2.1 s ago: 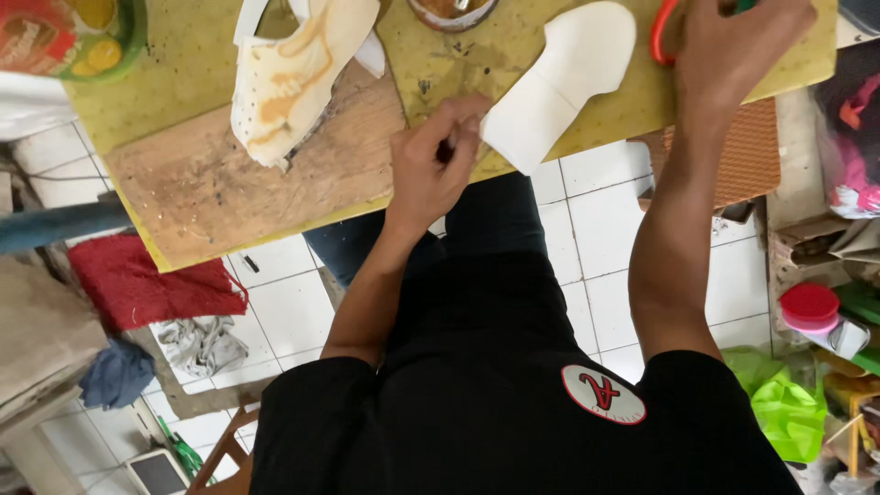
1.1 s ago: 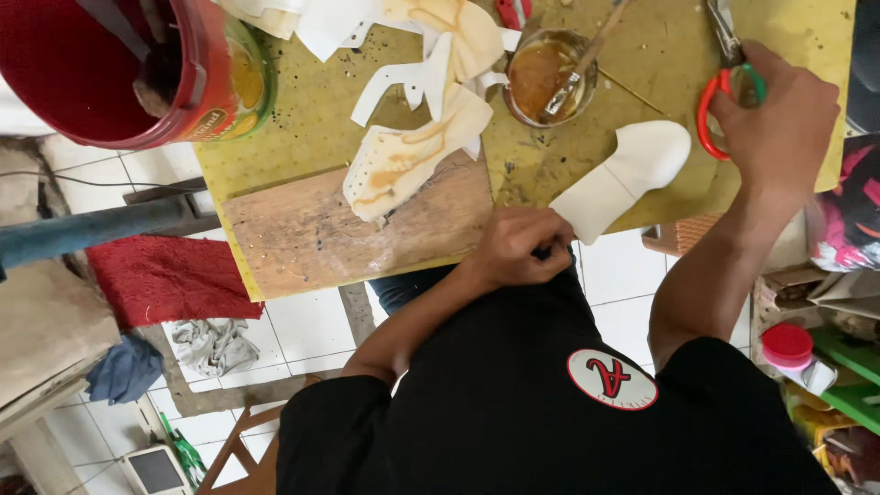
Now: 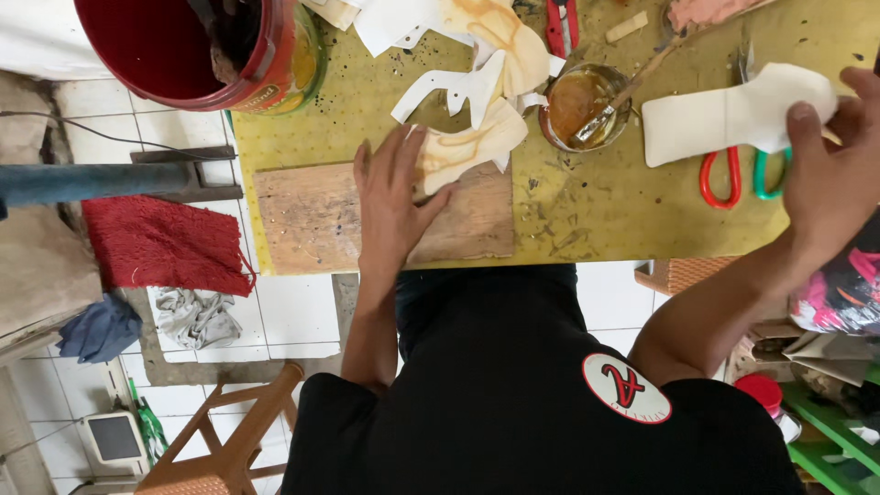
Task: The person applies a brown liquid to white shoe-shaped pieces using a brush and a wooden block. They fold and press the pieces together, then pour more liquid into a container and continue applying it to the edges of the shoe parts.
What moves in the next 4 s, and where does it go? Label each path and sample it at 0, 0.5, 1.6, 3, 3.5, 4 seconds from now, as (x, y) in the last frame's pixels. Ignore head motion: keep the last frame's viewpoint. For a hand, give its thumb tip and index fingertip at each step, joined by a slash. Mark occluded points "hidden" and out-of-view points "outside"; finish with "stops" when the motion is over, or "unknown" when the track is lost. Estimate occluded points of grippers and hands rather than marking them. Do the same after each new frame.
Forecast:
white shoe piece with seam and rounded end: (736, 115) (724, 102) stops
glue-coated cream shoe upper with eyelets: (465, 144) (424, 139) (455, 106) (399, 186) (387, 188) (373, 215)
round glue tin with brush: (584, 107) (586, 103) (605, 168) (587, 175) stops
left hand: (456, 182)/(422, 129) (392, 177)/(361, 135) (459, 123)/(438, 94) (399, 254)/(412, 215) (410, 262)/(392, 202) (346, 244)/(311, 182)
right hand: (803, 111)/(844, 75) (610, 102)/(659, 71) (655, 191)/(663, 147) (517, 52)/(534, 59) unknown

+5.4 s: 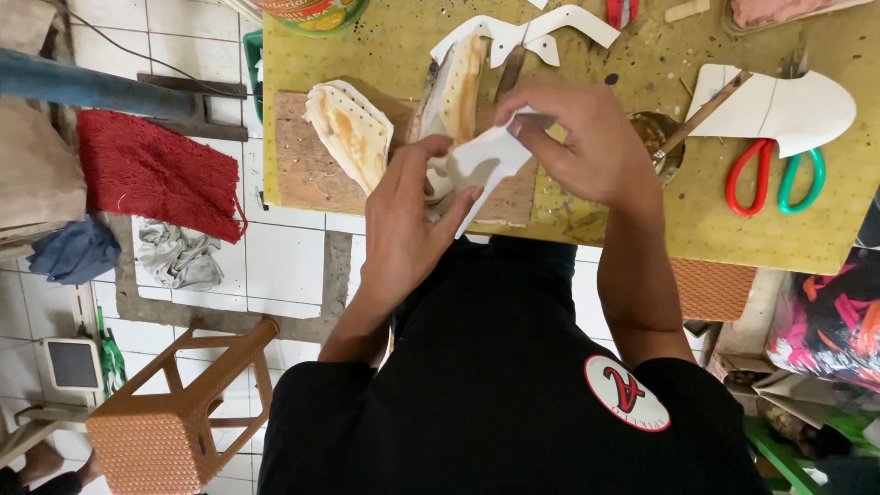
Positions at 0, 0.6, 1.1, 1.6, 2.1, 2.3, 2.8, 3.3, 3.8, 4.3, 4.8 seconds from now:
glue-coated cream shoe upper with eyelets: (433, 127) (436, 127) (443, 149) (434, 167) (430, 167) (429, 170) (430, 174) (432, 176) (443, 137) (459, 147) (466, 147)
white shoe panel with small holes: (491, 162) (518, 143) (502, 107) (495, 109) (497, 108) (495, 109) (492, 110) (491, 112) (491, 157) (501, 172) (504, 176)
left hand: (473, 187)/(449, 147) (479, 165)/(476, 153) (442, 126)/(436, 83) (444, 135)/(442, 87) (441, 146)/(424, 105) (442, 148)/(422, 108) (438, 150)/(421, 110) (426, 164)/(420, 115) (445, 178)/(410, 149) (452, 195)/(415, 172) (456, 206)/(415, 188)
right hand: (510, 123)/(495, 125) (505, 155)/(506, 132) (484, 126)/(479, 107) (469, 125)/(483, 124) (461, 137)/(489, 136) (457, 137)/(487, 139) (452, 136)/(474, 133) (452, 138)/(477, 132) (508, 149)/(524, 123) (532, 121)/(542, 123) (533, 162)/(541, 128)

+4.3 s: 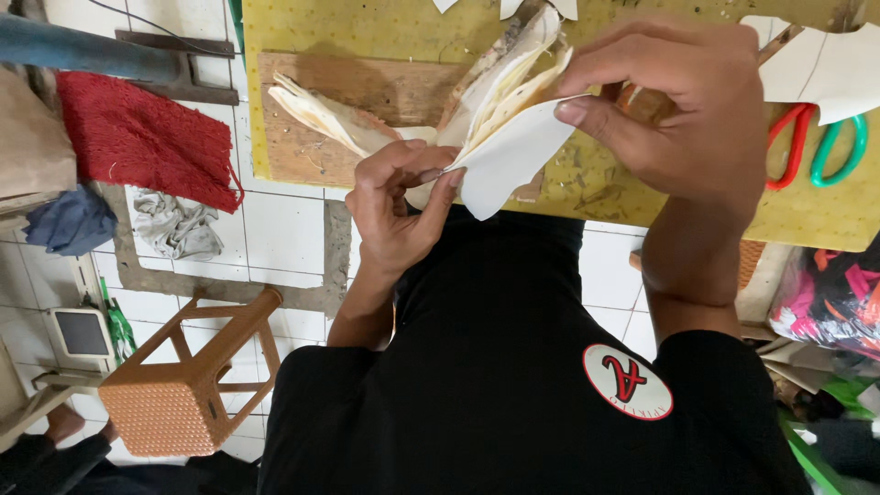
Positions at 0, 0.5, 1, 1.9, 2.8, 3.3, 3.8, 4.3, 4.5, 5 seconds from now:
glue-coated cream shoe upper with eyelets: (465, 121) (472, 124) (478, 126) (487, 131) (475, 154) (477, 156) (482, 152) (484, 146) (486, 153) (457, 158)
white shoe panel with small holes: (512, 151) (516, 157) (524, 164) (526, 166) (535, 169) (535, 167) (525, 173) (518, 174) (522, 180) (520, 167)
left hand: (456, 176)/(414, 150) (460, 188)/(414, 170) (468, 183)/(421, 158) (477, 189)/(423, 154) (478, 199)/(423, 155) (480, 201)/(423, 155) (475, 201)/(421, 159) (481, 206)/(431, 180) (484, 210)/(437, 183) (480, 205)/(418, 143)
right hand: (549, 93)/(562, 95) (550, 143)/(562, 104) (556, 120)/(569, 115) (570, 117)/(568, 111) (536, 84)/(547, 85) (535, 90)/(548, 102) (555, 108)/(560, 104) (557, 116)/(575, 104) (559, 120)/(565, 130) (536, 94)/(531, 93)

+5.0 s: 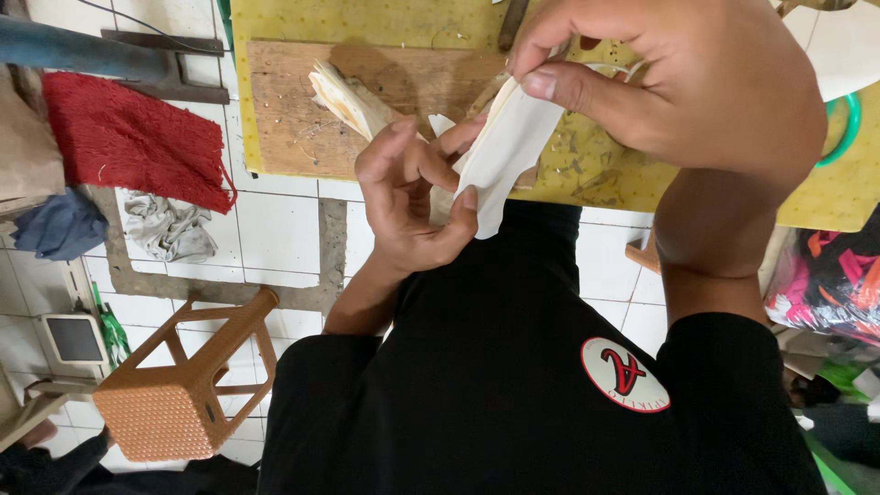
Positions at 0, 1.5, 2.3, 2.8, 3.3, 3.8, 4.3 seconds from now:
glue-coated cream shoe upper with eyelets: (447, 138) (487, 126) (404, 145) (403, 143) (482, 193) (406, 156) (405, 155)
white shoe panel with small holes: (512, 146) (516, 155) (537, 182) (535, 206) (528, 225) (529, 216) (529, 215)
left hand: (472, 188)/(407, 122) (481, 193)/(403, 151) (477, 210)/(371, 107) (471, 224)/(355, 113) (473, 247)/(363, 159) (465, 248)/(352, 113) (465, 250)/(346, 110)
right hand: (526, 69)/(520, 69) (568, 132)/(573, 76) (542, 74)/(543, 82) (527, 119)/(544, 113) (552, 155)/(557, 164) (526, 150)/(529, 144) (520, 148)/(528, 156)

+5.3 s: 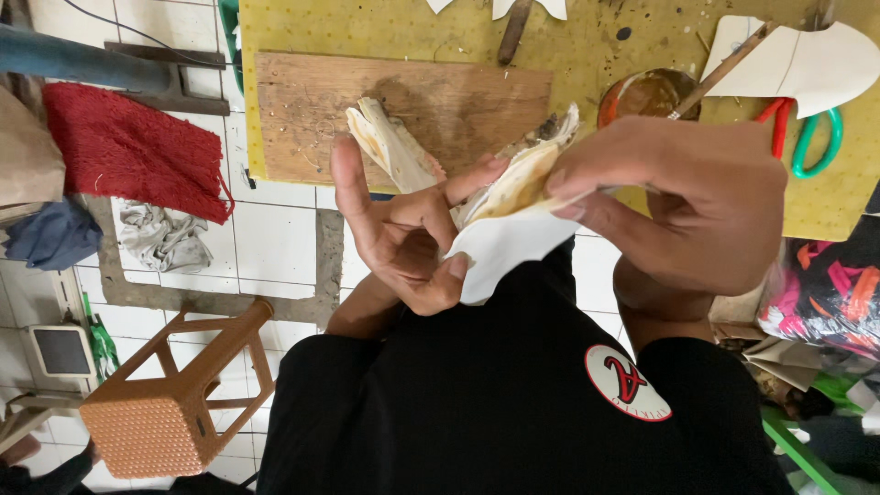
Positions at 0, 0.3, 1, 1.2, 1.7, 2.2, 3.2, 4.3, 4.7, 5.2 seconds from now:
glue-coated cream shoe upper with eyelets: (495, 190) (484, 185) (482, 193) (483, 195) (485, 169) (496, 182) (485, 206) (494, 200) (489, 210) (476, 227)
white shoe panel with small holes: (516, 241) (527, 234) (532, 260) (536, 262) (560, 246) (563, 251) (524, 246) (513, 274) (520, 260) (517, 251)
left hand: (460, 258)/(340, 154) (459, 252)/(343, 146) (456, 244)/(321, 188) (464, 269)/(335, 232) (472, 255)/(422, 332) (468, 247)/(437, 339) (451, 255)/(335, 145) (443, 256)/(312, 125) (450, 272)/(333, 122) (457, 266)/(346, 113)
right hand: (554, 196)/(561, 189) (530, 161)/(548, 157) (541, 193)/(540, 161) (555, 206)/(547, 144) (584, 206)/(582, 204) (605, 222)/(591, 220) (545, 200)/(570, 177) (558, 218)/(574, 208) (541, 186)/(562, 179) (533, 177)/(558, 178)

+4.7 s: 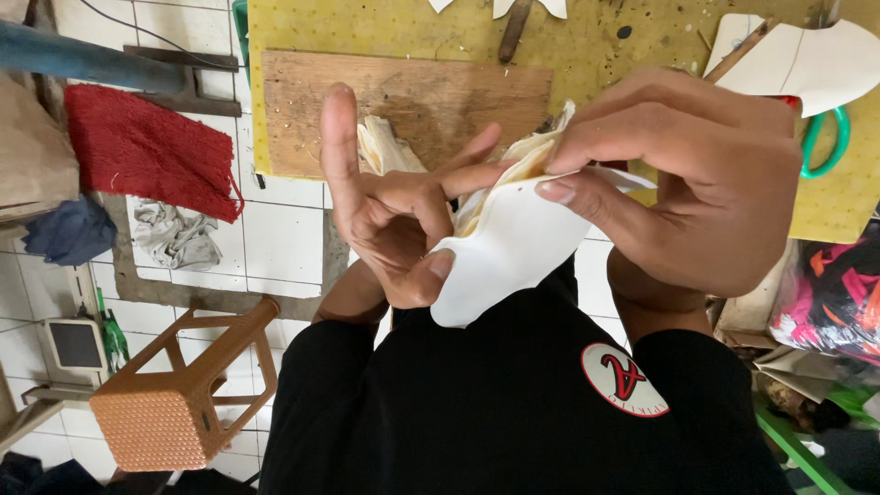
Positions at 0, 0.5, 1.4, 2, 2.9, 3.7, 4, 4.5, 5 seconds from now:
glue-coated cream shoe upper with eyelets: (481, 195) (468, 211) (476, 224) (514, 236) (517, 214) (487, 207) (496, 199) (502, 190) (506, 189)
white shoe panel with small holes: (512, 245) (509, 236) (514, 238) (552, 233) (595, 242) (521, 256) (520, 254) (522, 242) (515, 253)
left hand: (442, 256)/(330, 109) (449, 250)/(344, 101) (462, 256)/(360, 125) (502, 315)/(449, 182) (525, 286)/(516, 275) (450, 258)/(494, 270) (445, 255)/(487, 249) (453, 261)/(486, 240) (454, 252)/(496, 238)
right hand: (532, 172)/(552, 164) (524, 162)/(548, 162) (546, 163)/(531, 188) (579, 196)/(575, 186) (633, 225)/(626, 222) (572, 218)/(564, 186) (573, 178)/(568, 176) (568, 164)/(559, 165) (554, 200)/(554, 179)

